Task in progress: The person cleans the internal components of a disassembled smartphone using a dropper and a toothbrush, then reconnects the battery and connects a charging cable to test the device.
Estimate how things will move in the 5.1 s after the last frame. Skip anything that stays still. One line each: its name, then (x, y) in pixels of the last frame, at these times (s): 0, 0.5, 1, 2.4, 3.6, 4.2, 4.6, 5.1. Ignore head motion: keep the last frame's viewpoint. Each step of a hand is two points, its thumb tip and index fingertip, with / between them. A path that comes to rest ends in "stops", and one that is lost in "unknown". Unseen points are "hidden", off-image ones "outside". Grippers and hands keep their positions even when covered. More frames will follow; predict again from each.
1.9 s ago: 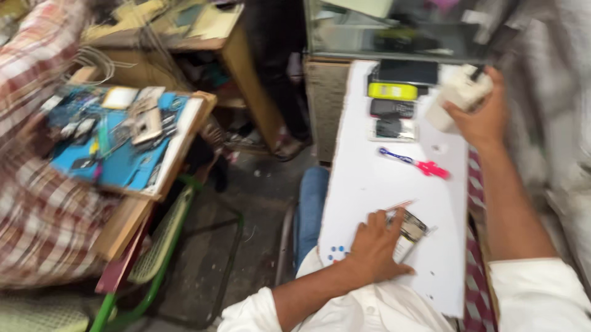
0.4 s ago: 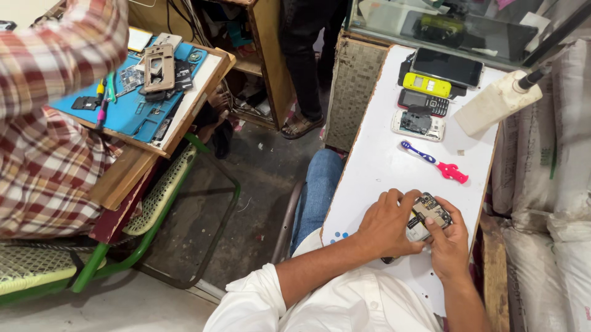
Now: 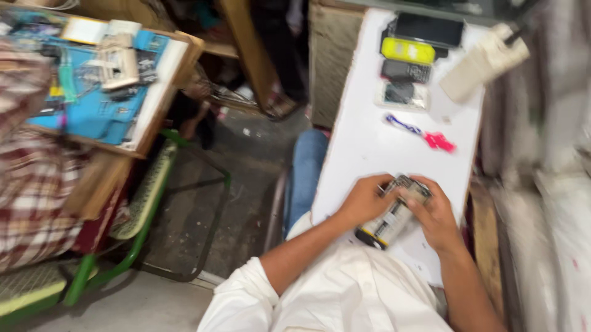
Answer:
opened black smartphone: (393, 212) (366, 202) (369, 219) (378, 227) (378, 228) (380, 229) (384, 228) (389, 231)
left hand: (398, 192)/(398, 186) (359, 173)/(364, 171) (356, 192)/(389, 190) (377, 196)/(393, 189) (381, 200)/(392, 187) (384, 202)/(395, 187) (390, 205)/(396, 187) (392, 205)/(398, 188)
right hand: (409, 201)/(411, 178) (430, 203)/(437, 192) (408, 209)/(417, 195) (399, 208)/(403, 204) (405, 205)/(400, 202) (408, 202)/(406, 200) (412, 201)/(409, 191) (400, 195)/(403, 196)

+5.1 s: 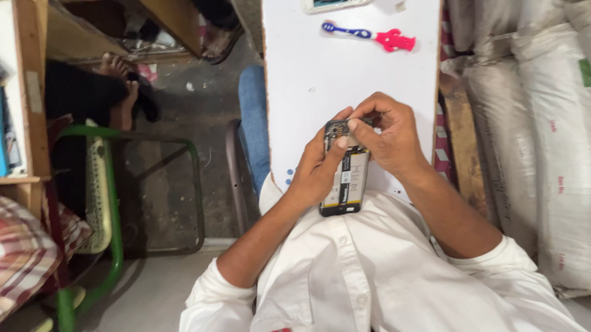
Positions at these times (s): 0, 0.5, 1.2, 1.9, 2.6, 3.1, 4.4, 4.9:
opened black smartphone: (346, 168) (330, 160) (331, 162) (330, 158) (329, 157) (330, 158) (327, 155) (326, 154)
left hand: (340, 139)/(345, 113) (318, 129)/(328, 108) (316, 133)/(328, 107) (313, 132)/(322, 104) (322, 135)/(325, 106) (314, 136)/(321, 105) (314, 138)/(331, 117) (313, 138)/(333, 121)
right hand: (348, 121)/(353, 121) (351, 143)/(353, 134) (349, 148)/(338, 135) (351, 152)/(333, 136) (321, 177)/(332, 137) (322, 178)/(337, 137) (313, 180)/(333, 138) (314, 175)/(328, 139)

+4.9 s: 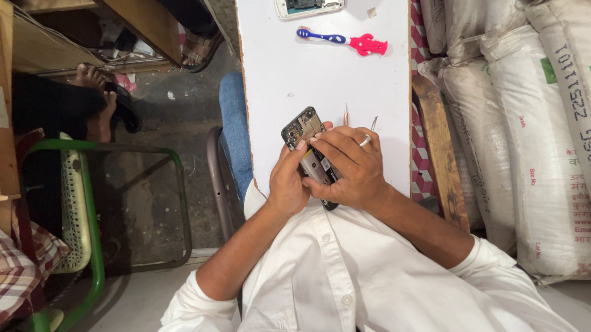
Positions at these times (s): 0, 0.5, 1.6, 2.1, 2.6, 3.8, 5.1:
opened black smartphone: (313, 157) (312, 158) (304, 144) (305, 143) (286, 149) (317, 125) (327, 96)
left hand: (300, 142)/(319, 124) (293, 137)/(310, 119) (278, 122)/(294, 114) (281, 125)/(300, 121) (258, 128)/(249, 101) (20, 43)/(54, 37) (224, 119)/(225, 100)
right hand: (302, 178)/(315, 141) (312, 178)/(325, 135) (323, 163)/(325, 142) (322, 160)/(323, 139) (314, 185)/(315, 136) (318, 161)/(321, 105) (355, 113)/(310, 98)

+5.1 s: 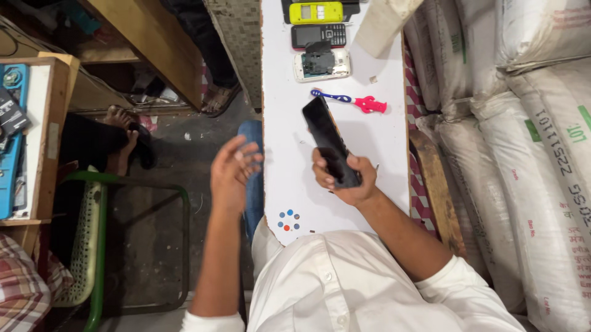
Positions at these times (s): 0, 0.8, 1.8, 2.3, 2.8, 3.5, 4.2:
opened black smartphone: (330, 143) (319, 148) (315, 147) (314, 144) (311, 152) (302, 158) (293, 153)
white charging cable bunch: hidden hidden (99, 96) (99, 96) (195, 83) (151, 157) (167, 155)
left hand: (239, 157)/(241, 141) (189, 166)/(182, 155) (148, 139)/(148, 133) (190, 107)/(170, 109) (216, 70)/(223, 66) (132, 141)/(127, 127) (154, 138)/(145, 127)
right hand: (353, 158)/(315, 143) (342, 156)/(296, 135) (333, 160)/(294, 133) (332, 161)/(294, 133) (329, 174)/(290, 138) (316, 182)/(281, 148) (307, 178)/(269, 146)

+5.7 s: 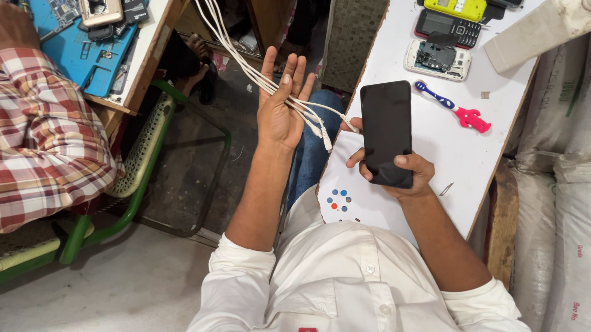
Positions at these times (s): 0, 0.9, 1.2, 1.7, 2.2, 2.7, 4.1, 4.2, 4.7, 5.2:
opened black smartphone: (387, 134) (350, 150) (369, 149) (330, 151) (296, 153) (223, 125) (203, 131) stops
white charging cable bunch: (282, 95) (266, 78) (260, 56) (228, 43) (250, 39) (222, 72) (246, 59) (247, 60) (248, 59) (237, 53)
left hand: (288, 76)/(273, 50) (277, 84)/(274, 69) (305, 120)/(263, 97) (344, 154)/(352, 139) (294, 152)/(307, 117) (203, 119)/(215, 90) (186, 127)/(187, 103) (185, 128)/(184, 102) (186, 128)/(181, 103) (196, 123)/(181, 103)
right hand: (401, 160)/(362, 118) (354, 186)/(338, 138) (377, 180)/(348, 136) (336, 184)/(336, 130) (365, 96)/(378, 107) (280, 119)/(278, 107) (258, 125)/(254, 124) (257, 126)/(254, 124) (260, 127)/(255, 123) (264, 127)/(256, 126)

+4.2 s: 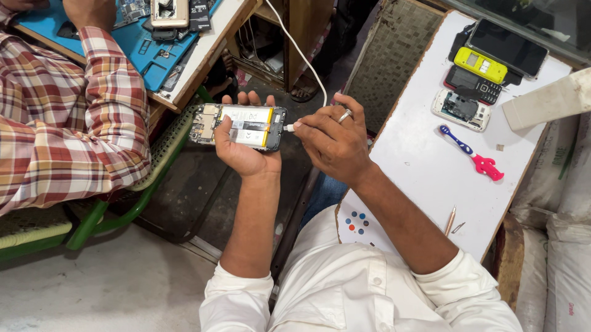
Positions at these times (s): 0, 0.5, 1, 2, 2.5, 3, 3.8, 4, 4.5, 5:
opened black smartphone: (237, 126) (236, 128) (238, 130) (241, 130) (239, 121) (256, 112) (248, 95) (254, 80) (250, 76) (256, 79)
white charging cable bunch: (312, 68) (313, 68) (306, 61) (279, 50) (277, 57) (280, 56) (266, 57) (249, 42) (236, 34) (270, 61)
left hand: (226, 119)/(228, 96) (227, 120)/(226, 96) (238, 117)/(226, 95) (246, 120)/(223, 101) (256, 112)/(215, 96) (286, 117)/(230, 94) (311, 97)/(231, 71) (314, 78)/(236, 63) (307, 73)/(232, 64) (279, 76)/(236, 62)
right hand: (298, 131)/(297, 128) (300, 132)/(298, 127) (304, 133)/(297, 131) (439, 209)/(455, 194) (435, 225)/(453, 206) (434, 227)/(450, 209) (433, 230)/(447, 210) (432, 230)/(447, 211) (429, 229)/(443, 211) (426, 229)/(440, 209)

